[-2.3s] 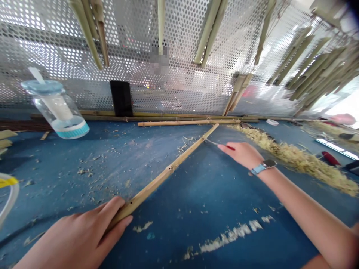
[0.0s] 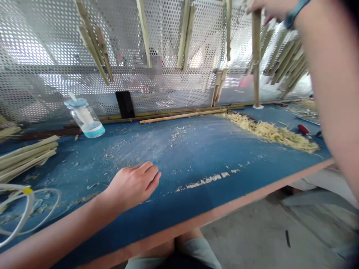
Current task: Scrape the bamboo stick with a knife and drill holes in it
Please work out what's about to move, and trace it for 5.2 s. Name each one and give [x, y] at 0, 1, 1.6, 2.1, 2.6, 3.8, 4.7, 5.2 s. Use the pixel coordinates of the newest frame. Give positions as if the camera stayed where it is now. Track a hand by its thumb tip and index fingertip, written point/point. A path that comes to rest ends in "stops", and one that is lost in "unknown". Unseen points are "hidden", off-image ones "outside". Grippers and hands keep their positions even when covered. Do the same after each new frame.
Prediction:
long bamboo stick: [256, 54] [163, 148] [173, 151] [176, 156] hidden [173, 138] stops
red-handled knife: hidden [177, 150] [183, 163] [181, 175] [181, 155] [184, 146] [178, 155] [189, 144]
left hand: [158, 173]/[153, 175] [128, 174]/[128, 178] [146, 174]/[140, 190] [151, 186]/[144, 188] unknown
right hand: [230, 36]/[224, 61] [186, 146]/[183, 148] [177, 166]/[192, 174] [173, 178]/[192, 186] [180, 157]/[195, 163] [179, 149]/[194, 153] [180, 151]/[195, 155] [184, 148]/[199, 152]

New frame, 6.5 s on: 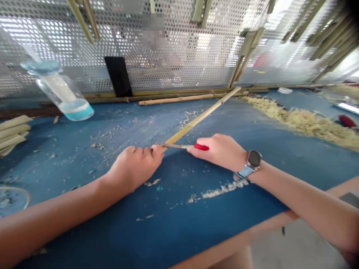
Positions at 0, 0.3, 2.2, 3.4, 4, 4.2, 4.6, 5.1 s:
long bamboo stick: [188, 128] [190, 123] hidden [185, 132] [184, 130] [182, 132] [180, 136] [180, 136]
red-handled knife: [191, 147] [197, 146] [203, 135] [204, 132] [207, 131] stops
right hand: [189, 146]/[211, 152] [196, 141]/[217, 148] [199, 136]/[220, 144] [202, 134]/[222, 139] [205, 132]/[222, 136] [204, 133]/[221, 137] [203, 135]/[218, 137] [207, 133]/[222, 135]

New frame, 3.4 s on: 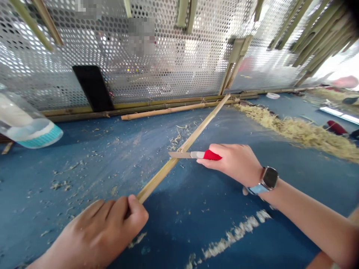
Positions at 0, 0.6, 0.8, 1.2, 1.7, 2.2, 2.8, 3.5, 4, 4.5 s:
long bamboo stick: [177, 155] [176, 156] [174, 160] [171, 164] [171, 165] [172, 161] [168, 166] stops
red-handled knife: [200, 155] [203, 152] [202, 154] [201, 158] [204, 156] [208, 148] [190, 170] [197, 161] [257, 115] [195, 165]
left hand: [118, 202]/[134, 205] [122, 207]/[134, 202] [114, 213]/[127, 209] [104, 226]/[121, 218] [101, 225]/[119, 216] [99, 224]/[114, 217] [101, 225]/[115, 220] [103, 221]/[112, 221] [99, 229]/[110, 229] [104, 231]/[113, 230]
right hand: [198, 161]/[221, 161] [201, 154]/[220, 156] [200, 157]/[220, 158] [200, 160]/[216, 159] [204, 157]/[220, 156] [212, 145]/[229, 149] [186, 175]/[209, 177] [194, 164]/[217, 165] [231, 125]/[250, 140] [191, 168]/[216, 168]

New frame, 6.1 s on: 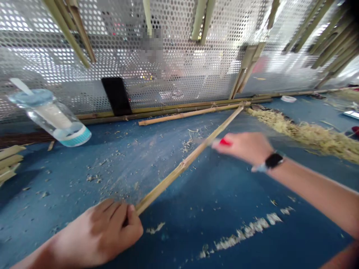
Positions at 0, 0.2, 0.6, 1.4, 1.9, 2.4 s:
long bamboo stick: [183, 166] [187, 167] [188, 168] [202, 163] [182, 153] [184, 162]
red-handled knife: [219, 142] [250, 137] [215, 167] [222, 152] [208, 149] [218, 147]
left hand: [128, 215]/[133, 222] [133, 221]/[144, 217] [147, 211]/[149, 207] [180, 200]/[165, 208] [160, 196]/[148, 208] [164, 201]/[146, 214]
right hand: [223, 141]/[242, 146] [248, 138]/[270, 147] [216, 165]/[236, 171] [219, 154]/[239, 162] [207, 148]/[227, 156] [216, 145]/[234, 155]

